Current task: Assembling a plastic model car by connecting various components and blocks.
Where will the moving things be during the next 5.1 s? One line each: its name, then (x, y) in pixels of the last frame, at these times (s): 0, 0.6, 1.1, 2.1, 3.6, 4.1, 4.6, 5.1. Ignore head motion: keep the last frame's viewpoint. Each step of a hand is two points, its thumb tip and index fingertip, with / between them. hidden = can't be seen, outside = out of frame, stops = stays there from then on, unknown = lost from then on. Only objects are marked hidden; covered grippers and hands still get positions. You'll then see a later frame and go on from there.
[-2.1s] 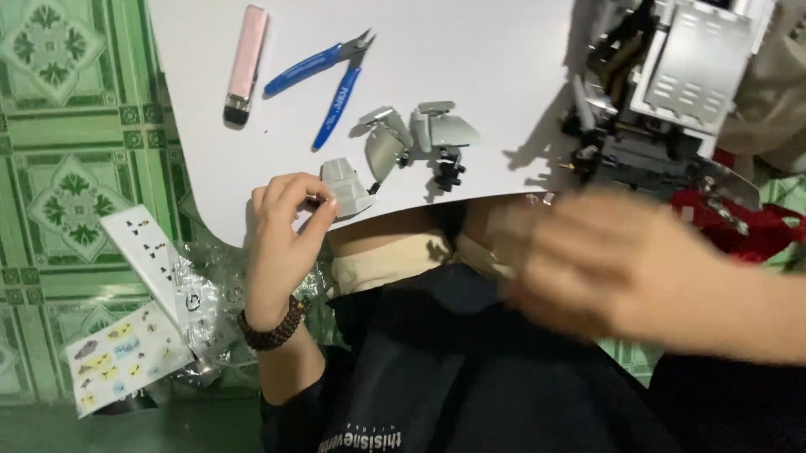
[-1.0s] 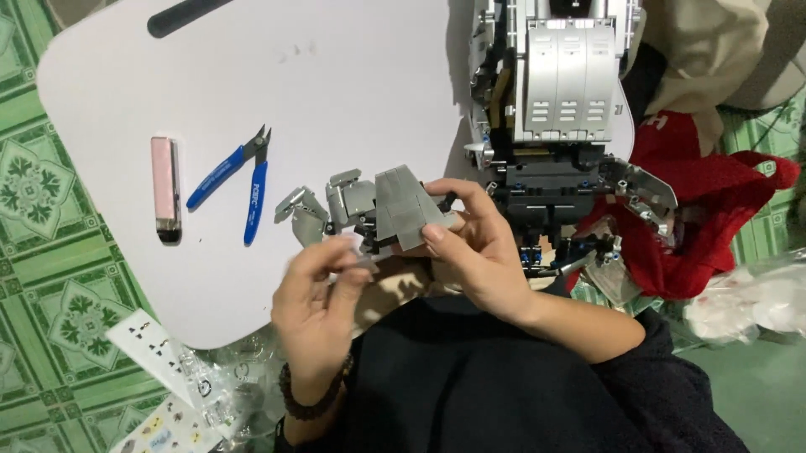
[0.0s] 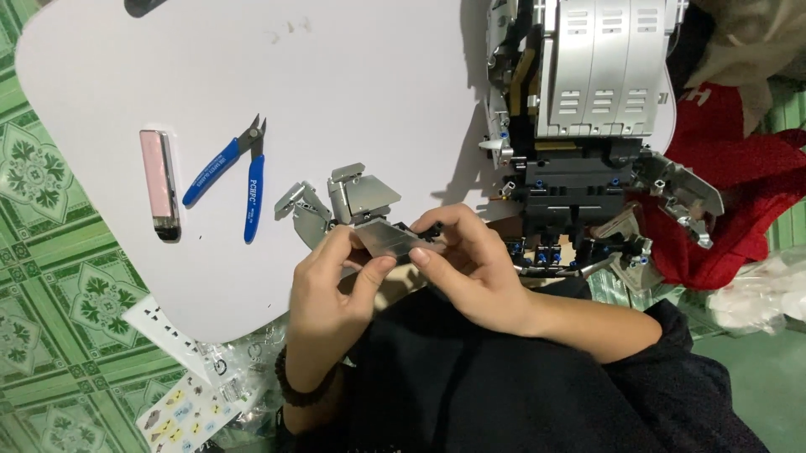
black block assembly with silver trapezoid plate: (389, 240) (397, 282) (377, 309) (385, 299) (397, 333) (397, 339) (406, 353) (399, 317)
large silver fin panel with black connector: (361, 195) (361, 195) (361, 195) (361, 195) (361, 195) (361, 195) (361, 195) (364, 275)
small silver fin panel with black connector: (305, 214) (305, 214) (305, 214) (305, 214) (296, 243) stops
left hand: (392, 262)/(385, 260) (398, 302)/(380, 277) (369, 329)/(355, 300) (295, 298)/(277, 282) (287, 275)/(272, 238) (305, 297)/(291, 280) (381, 257)/(368, 229) (325, 302)/(336, 276)
right hand: (418, 257)/(415, 228) (423, 289)/(420, 260) (387, 334)/(389, 316) (409, 294)/(390, 269) (419, 351)/(381, 302) (424, 354)/(387, 310) (439, 363)/(393, 330) (416, 333)/(401, 293)

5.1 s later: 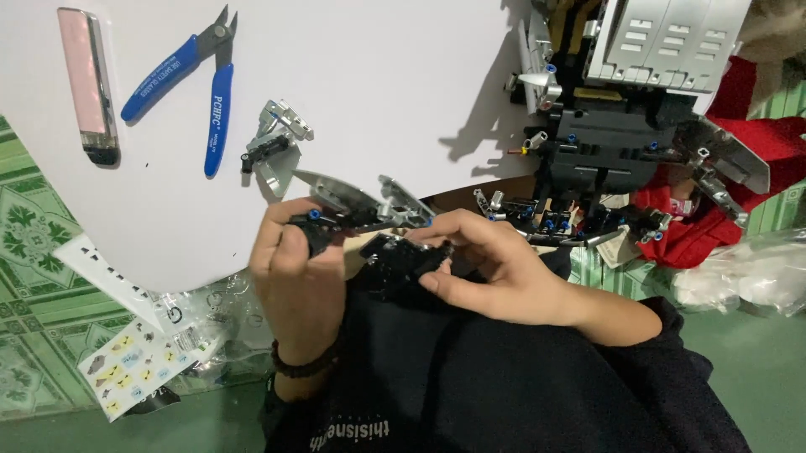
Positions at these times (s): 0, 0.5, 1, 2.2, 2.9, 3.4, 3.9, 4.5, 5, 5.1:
black block assembly with silver trapezoid plate: (403, 262) (411, 253) (433, 243) (433, 254) (427, 249) (436, 252) (434, 246) (436, 243) (421, 249) (418, 242)
large silver fin panel with black connector: (361, 206) (399, 200) (400, 200) (370, 218) (347, 219) (313, 228) (329, 230) (384, 231) (351, 230) (350, 227)
left hand: (310, 236)/(324, 206) (345, 231)/(364, 226) (379, 250)/(379, 216) (386, 280)/(322, 207) (375, 274)/(338, 234) (319, 272)/(307, 256) (334, 290)/(318, 255) (384, 311)/(350, 232) (366, 293)/(306, 226) (366, 294)/(307, 225)
right hand: (422, 282)/(407, 233) (428, 260)/(426, 217) (441, 257)/(425, 194) (438, 264)/(426, 217) (446, 254)/(434, 223) (465, 236)/(436, 208) (448, 264)/(439, 217) (427, 262)/(430, 175) (419, 259)/(401, 202) (419, 251)/(400, 195)

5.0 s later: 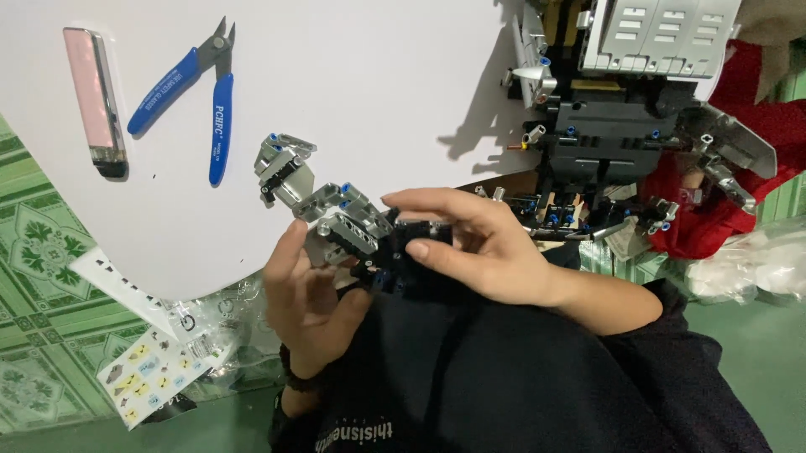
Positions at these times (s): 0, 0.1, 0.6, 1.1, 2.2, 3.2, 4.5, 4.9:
black block assembly with silver trapezoid plate: (417, 245) (413, 239) (426, 248) (416, 226) (397, 245) (397, 243) (408, 256) (413, 249)
large silver fin panel with black connector: (346, 229) (345, 226) (373, 218) (375, 185) (361, 184) (385, 173) (465, 188) (473, 184)
left hand: (363, 291)/(301, 226) (363, 292)/(301, 225) (385, 280)/(327, 214) (394, 252)/(336, 179) (359, 256)/(351, 225) (393, 269)/(367, 238) (449, 259)/(435, 257) (432, 242)/(439, 250)
right hand: (416, 256)/(395, 198) (416, 247)/(394, 192) (419, 245)/(404, 211) (424, 260)/(408, 192) (430, 229)/(420, 224) (438, 223)/(432, 215) (447, 245)/(438, 239) (454, 245)/(456, 241)

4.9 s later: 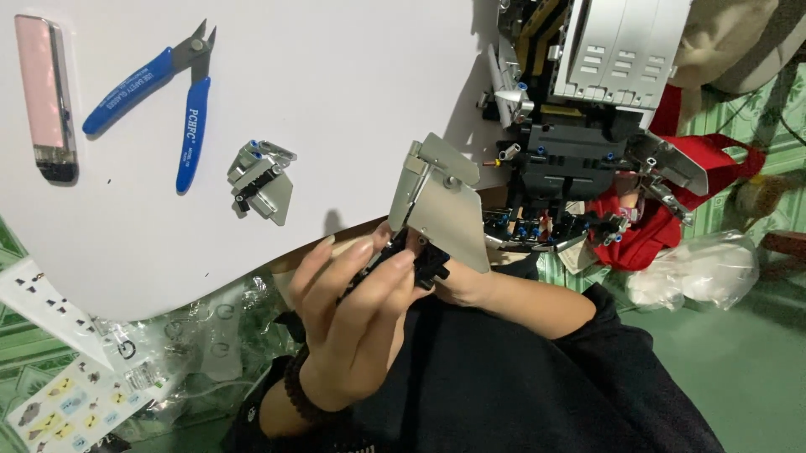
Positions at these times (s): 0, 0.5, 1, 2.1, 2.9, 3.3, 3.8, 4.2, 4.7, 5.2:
black block assembly with silver trapezoid plate: (384, 267) (393, 264) (389, 254) (370, 262) (351, 269) (352, 258) (347, 260) (343, 259) (335, 268) (337, 267)
large silver fin panel with black connector: (438, 204) (470, 199) (473, 191) (362, 200) (384, 217) (399, 211) (391, 211) (389, 209) (372, 215) (365, 216)
left hand: (403, 259)/(411, 266) (437, 285)/(411, 258) (365, 278)/(351, 231) (347, 254)/(334, 205) (354, 284)/(333, 206) (370, 277)/(332, 206) (376, 282)/(325, 195) (363, 283)/(322, 183) (328, 265)/(325, 182) (341, 266)/(322, 181)
right hand: (422, 262)/(423, 259) (427, 262)/(427, 250) (426, 253)/(426, 244) (405, 256)/(403, 222) (408, 239)/(412, 154) (430, 220)/(437, 170) (417, 216)/(423, 166) (407, 223)/(406, 170) (395, 292)/(382, 254) (380, 298)/(366, 263)

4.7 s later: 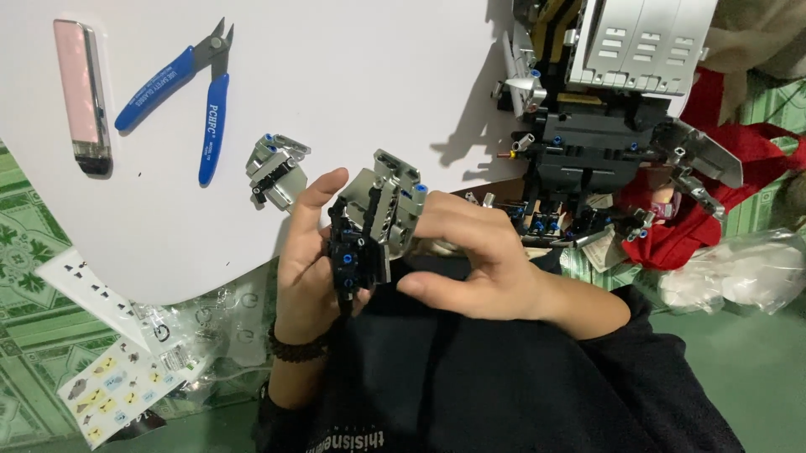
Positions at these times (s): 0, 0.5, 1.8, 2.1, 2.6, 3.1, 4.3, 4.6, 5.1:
black block assembly with silver trapezoid plate: (349, 254) (351, 253) (344, 248) (345, 246) (344, 243) (348, 243) (346, 245) (344, 239) (342, 238)
large silver fin panel with black connector: (387, 204) (380, 205) (373, 203) (376, 197) (378, 188) (374, 175) (379, 187) (384, 182) (378, 163)
left hand: (343, 251)/(343, 171) (355, 253)/(339, 170) (388, 255)/(321, 194) (398, 249)/(329, 193) (382, 258)/(330, 189) (339, 250)/(332, 192) (345, 253)/(351, 213) (331, 250)/(347, 213) (338, 251)/(337, 204)
right hand: (407, 279)/(395, 242) (392, 285)/(379, 250) (399, 243)/(390, 216) (403, 240)/(397, 218) (399, 232)/(394, 206) (407, 225)/(406, 199) (402, 238)/(407, 181) (408, 235)/(418, 175) (402, 230)/(397, 201)

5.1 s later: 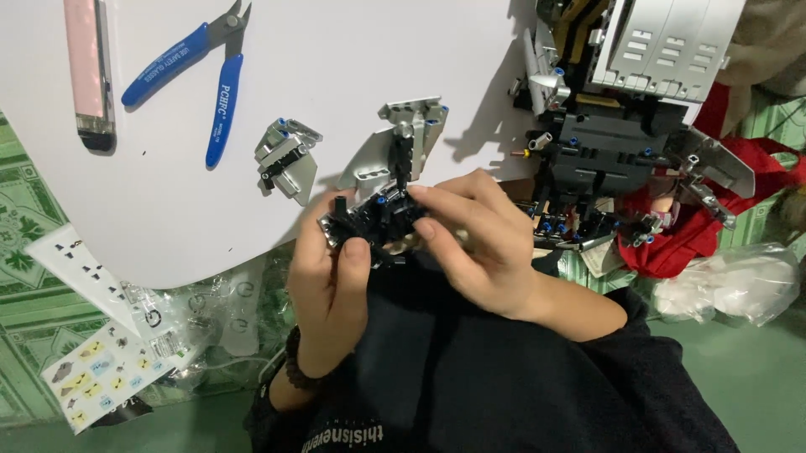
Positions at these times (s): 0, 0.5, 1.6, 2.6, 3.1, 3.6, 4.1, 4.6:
black block assembly with silver trapezoid plate: (358, 229) (362, 234) (360, 224) (351, 231) (349, 235) (364, 252) stops
large silver fin panel with black connector: (399, 154) (385, 157) (402, 164) (394, 172) (395, 187) (413, 208) (417, 208) (414, 201)
left hand: (354, 242)/(353, 194) (357, 250)/(351, 196) (358, 239)/(337, 187) (375, 255)/(344, 174) (386, 255)/(338, 185) (410, 272)/(348, 197) (408, 268)/(357, 189) (404, 260)/(346, 185)
right hand: (419, 224)/(417, 193) (410, 240)/(411, 191) (406, 230)/(408, 205) (395, 247)/(394, 218) (421, 239)/(455, 173) (422, 248)/(447, 187) (421, 245)/(446, 180) (418, 249)/(433, 161)

